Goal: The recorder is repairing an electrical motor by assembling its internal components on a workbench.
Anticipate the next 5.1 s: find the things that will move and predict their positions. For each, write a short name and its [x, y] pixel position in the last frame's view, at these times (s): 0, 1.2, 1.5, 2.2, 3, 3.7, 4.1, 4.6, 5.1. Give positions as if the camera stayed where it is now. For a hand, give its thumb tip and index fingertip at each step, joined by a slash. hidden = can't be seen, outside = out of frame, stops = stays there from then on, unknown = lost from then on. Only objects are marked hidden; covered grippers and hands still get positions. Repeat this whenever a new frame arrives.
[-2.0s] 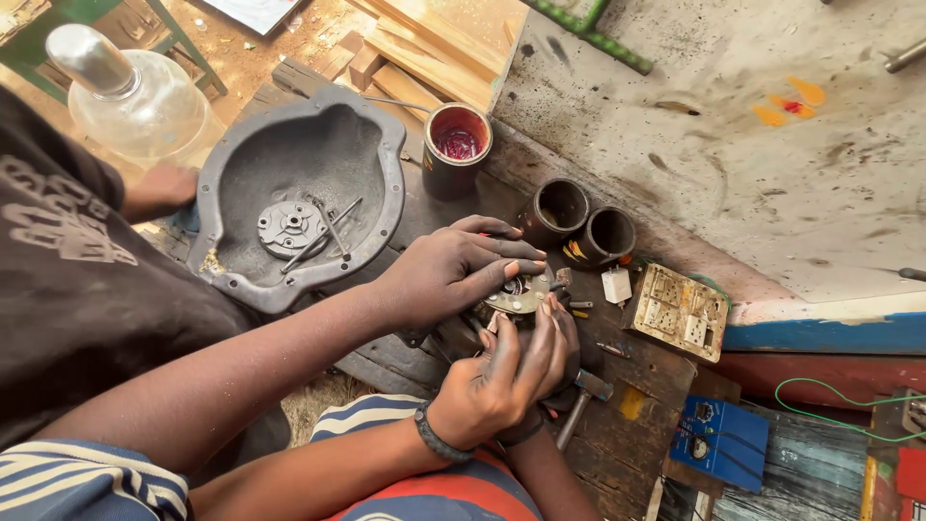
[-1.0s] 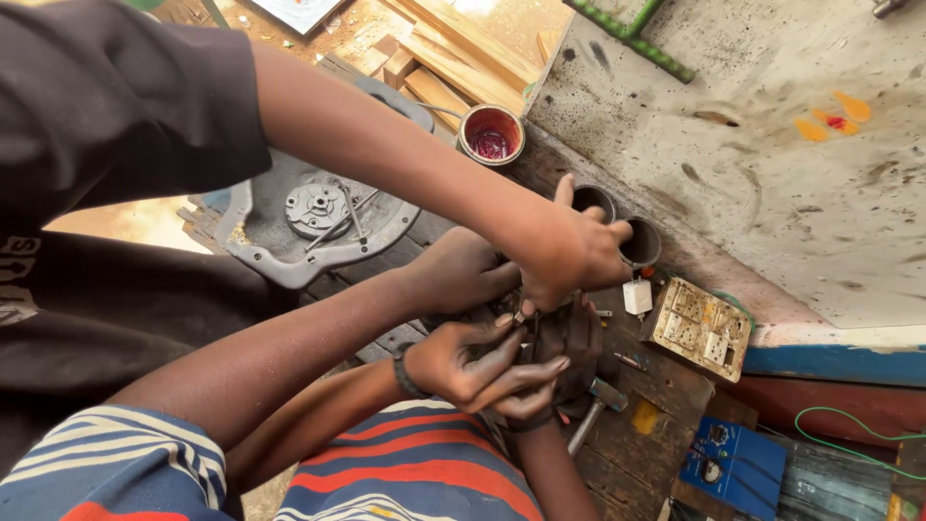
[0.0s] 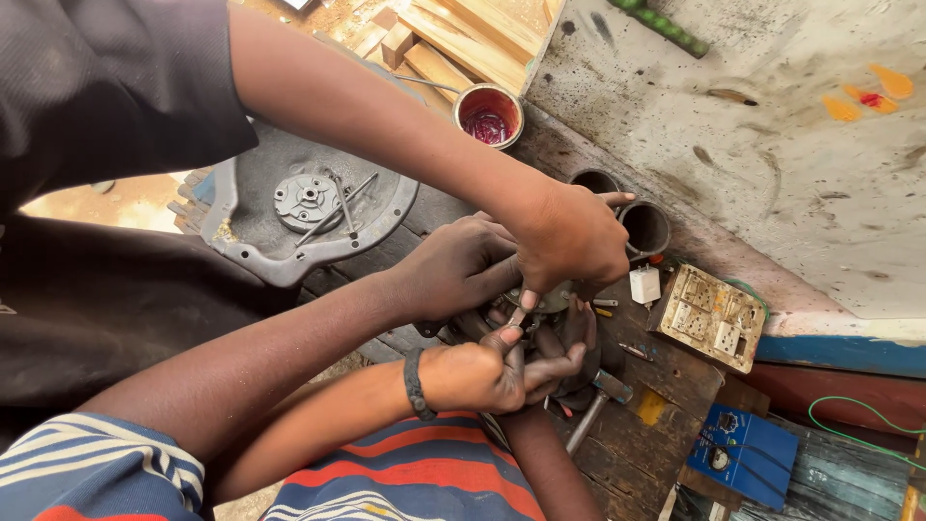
electric motor with brush holder plate: [538, 307] [537, 308] [537, 310] [517, 315] [526, 309] [542, 302] [542, 292] [536, 295] [535, 297]
left hand: [527, 270]/[524, 275] [530, 268]/[541, 273] [530, 269]/[540, 275] [524, 271]/[532, 258] [527, 255]/[528, 252] [536, 267]/[534, 264] [535, 258]/[533, 245] [541, 259]/[568, 254] [528, 248]/[559, 229]
right hand: [490, 321]/[539, 305] [523, 317]/[521, 349] [524, 321]/[558, 342] [524, 327]/[551, 327] [518, 307]/[554, 307] [506, 329]/[539, 296] [516, 343]/[542, 314] [527, 350]/[548, 316] [613, 323]/[614, 288]

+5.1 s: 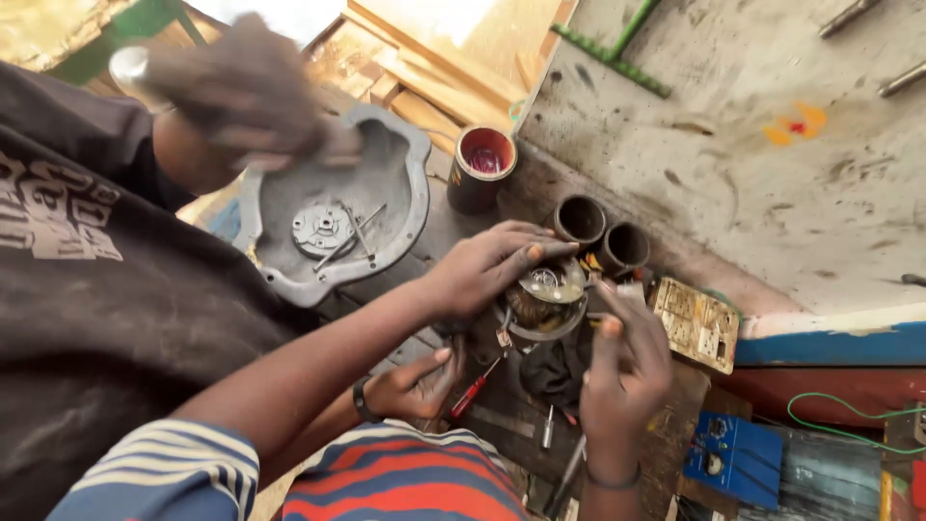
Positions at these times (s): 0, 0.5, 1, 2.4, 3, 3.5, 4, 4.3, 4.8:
electric motor with brush holder plate: [546, 297] [538, 289] [533, 278] [532, 296] [529, 282] [531, 296] [535, 298] stops
thin metal rod: hidden [576, 292] hidden hidden [527, 322] stops
left hand: [539, 254]/[563, 240] [528, 260]/[568, 202] [533, 250]/[539, 244] [517, 228]/[547, 233] [555, 224]/[569, 226] [591, 228]/[568, 284] [595, 230]/[570, 286] [595, 225]/[558, 268] [602, 253]/[555, 269]
right hand: [613, 313]/[611, 286] [564, 281]/[558, 265] [544, 288]/[559, 268] [622, 372]/[586, 364] [526, 345]/[505, 383] [524, 339]/[516, 385] [524, 338]/[508, 374] [522, 348]/[496, 370] [519, 347]/[497, 366]

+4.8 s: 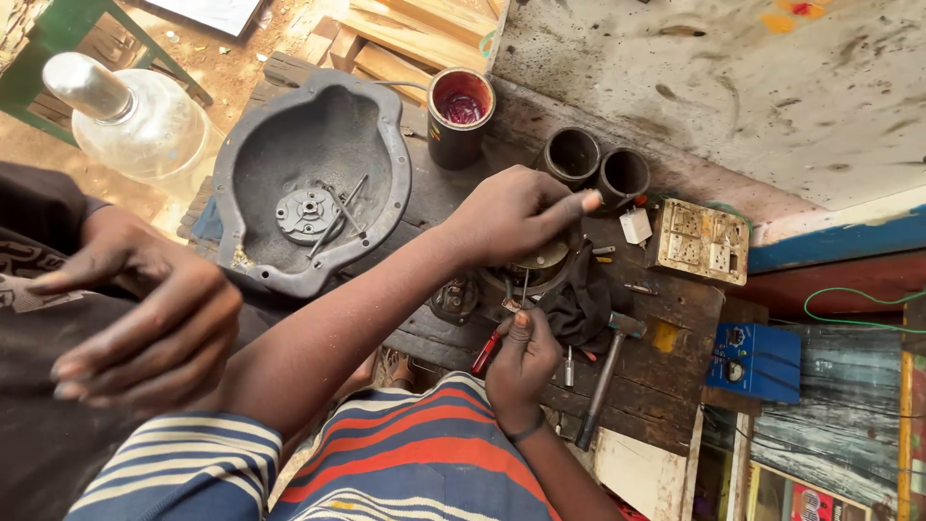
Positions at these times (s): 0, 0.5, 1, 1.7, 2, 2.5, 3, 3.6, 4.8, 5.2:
thin metal rod: [525, 288] [525, 293] [525, 290] [526, 289] [525, 294] [561, 309] [536, 338] [521, 290] stops
left hand: [593, 199]/[547, 224] [595, 226]/[571, 227] [595, 222]/[570, 238] [598, 223]/[572, 236] [596, 222]/[576, 236] [592, 218]/[567, 237] [595, 212]/[564, 245] [589, 207]/[561, 235] [596, 212]/[565, 244] [599, 217]/[569, 247]
right hand: [523, 311]/[505, 333] [522, 313]/[505, 337] [528, 311]/[521, 323] [518, 306]/[503, 337] [521, 305]/[513, 331] [554, 331]/[529, 348] [522, 372]/[530, 343] [507, 320]/[503, 317] [514, 301]/[509, 328] [514, 303]/[507, 324]

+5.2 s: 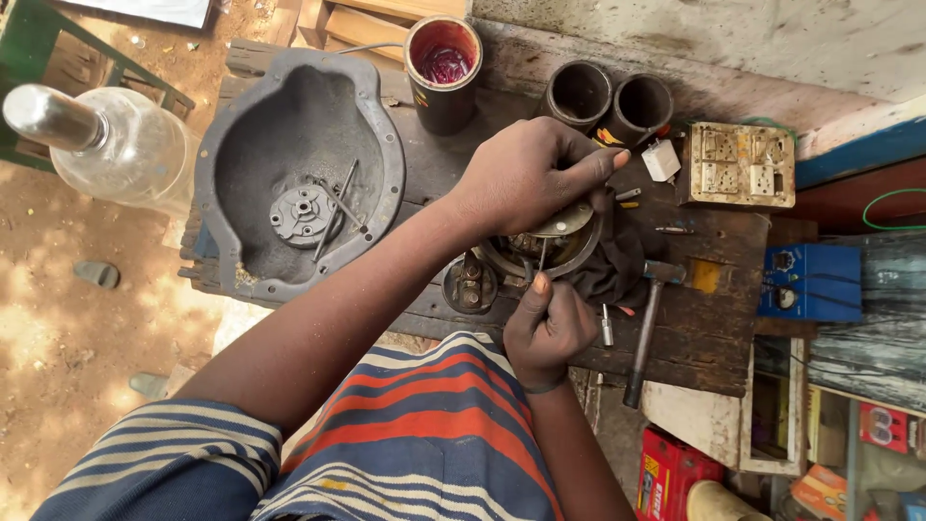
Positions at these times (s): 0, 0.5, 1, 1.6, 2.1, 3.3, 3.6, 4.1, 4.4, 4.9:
electric motor with brush holder plate: [547, 234] [545, 247] [541, 258] [533, 257] [525, 247] [518, 196] [518, 198] [513, 199] stops
thin metal rod: [543, 256] [542, 273] [544, 277] hidden hidden hidden hidden hidden hidden hidden
left hand: [624, 162]/[592, 202] [630, 174]/[593, 218] [626, 181]/[588, 199] [620, 184]/[584, 205] [608, 179]/[575, 194] [498, 299]/[524, 272] [490, 292]/[494, 269] [493, 271]/[473, 261] [503, 271]/[478, 261] [479, 267]/[483, 246]
right hand: [539, 275]/[535, 296] [539, 292]/[546, 306] [471, 335]/[580, 240] [484, 300]/[562, 240] [482, 296]/[561, 228] [493, 268]/[538, 225] [495, 272]/[541, 223] [494, 264]/[539, 227] [496, 259]/[533, 226] [489, 275]/[532, 226]

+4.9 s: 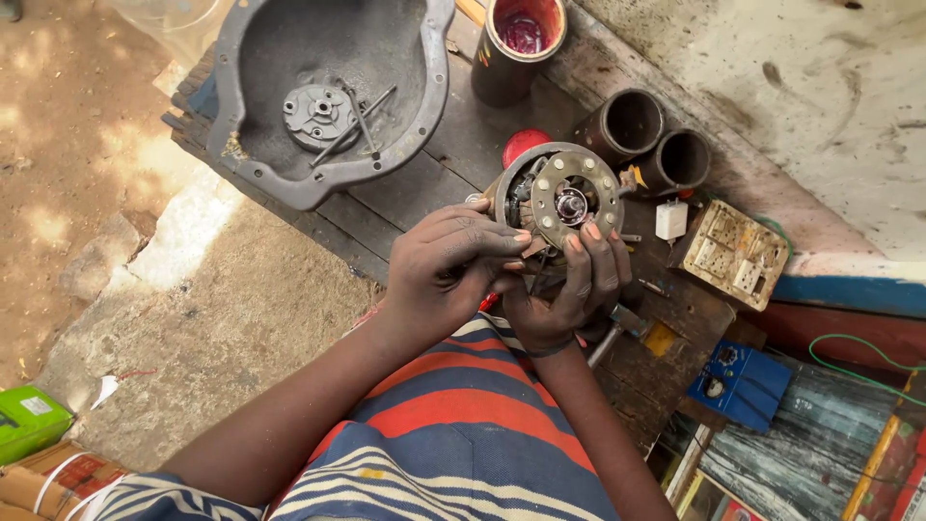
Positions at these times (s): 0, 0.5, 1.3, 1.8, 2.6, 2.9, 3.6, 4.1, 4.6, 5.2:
electric motor with brush holder plate: [561, 203] [553, 185] [534, 182] [532, 182] [537, 183] [538, 185] [541, 184] [542, 194] [544, 215] [551, 258]
left hand: [503, 255]/[521, 238] [510, 248]/[518, 233] [532, 260]/[517, 254] [524, 272]/[521, 261] [522, 252]/[550, 197] [523, 259]/[555, 215] [521, 258]/[556, 213] [529, 260]/[560, 206] [525, 277]/[567, 222] [522, 279]/[558, 228]
right hand: [501, 265]/[565, 239] [523, 267]/[573, 226] [522, 252]/[565, 232] [515, 254]/[563, 240] [509, 263]/[556, 232] [512, 263]/[556, 234] [526, 261]/[566, 235] [537, 269]/[595, 231] [559, 273]/[591, 196] [570, 265]/[582, 193]

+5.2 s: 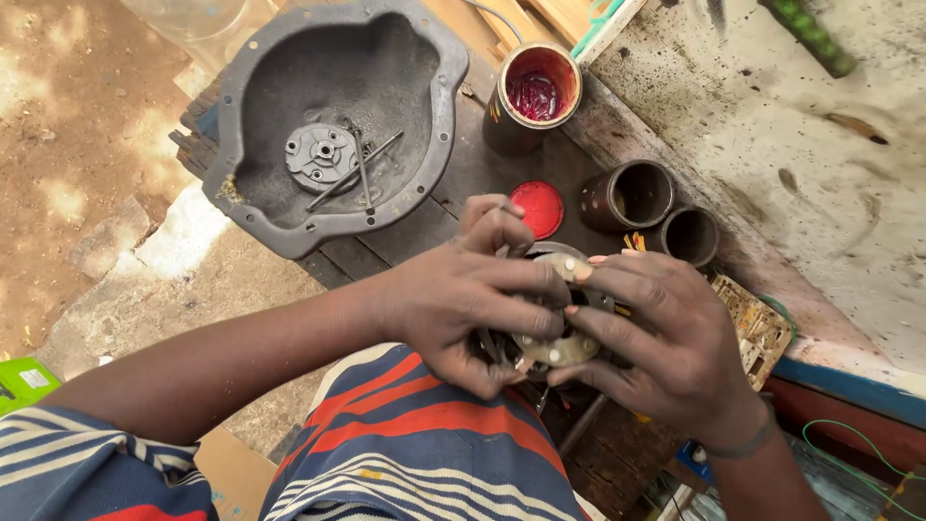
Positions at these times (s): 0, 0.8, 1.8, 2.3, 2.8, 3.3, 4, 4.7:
electric motor with brush holder plate: [550, 311] [551, 342] [539, 336] [539, 286] [562, 216] [574, 197] [578, 215] [578, 215]
workbench drawer: hidden hidden hidden hidden hidden hidden [398, 323] [426, 300]
left hand: [502, 383]/[547, 339] [504, 361]/[543, 330] [503, 360]/[539, 320] [516, 358]/[552, 312] [531, 343]/[578, 284] [551, 308]/[583, 255] [363, 293]/[376, 299] [381, 302]/[412, 310]
right hand: [554, 382]/[578, 310] [587, 350]/[578, 311] [566, 354]/[567, 319] [555, 371]/[552, 367] [466, 376]/[465, 369] [462, 374]/[463, 364] [470, 431]/[464, 420] [411, 488]/[418, 487]

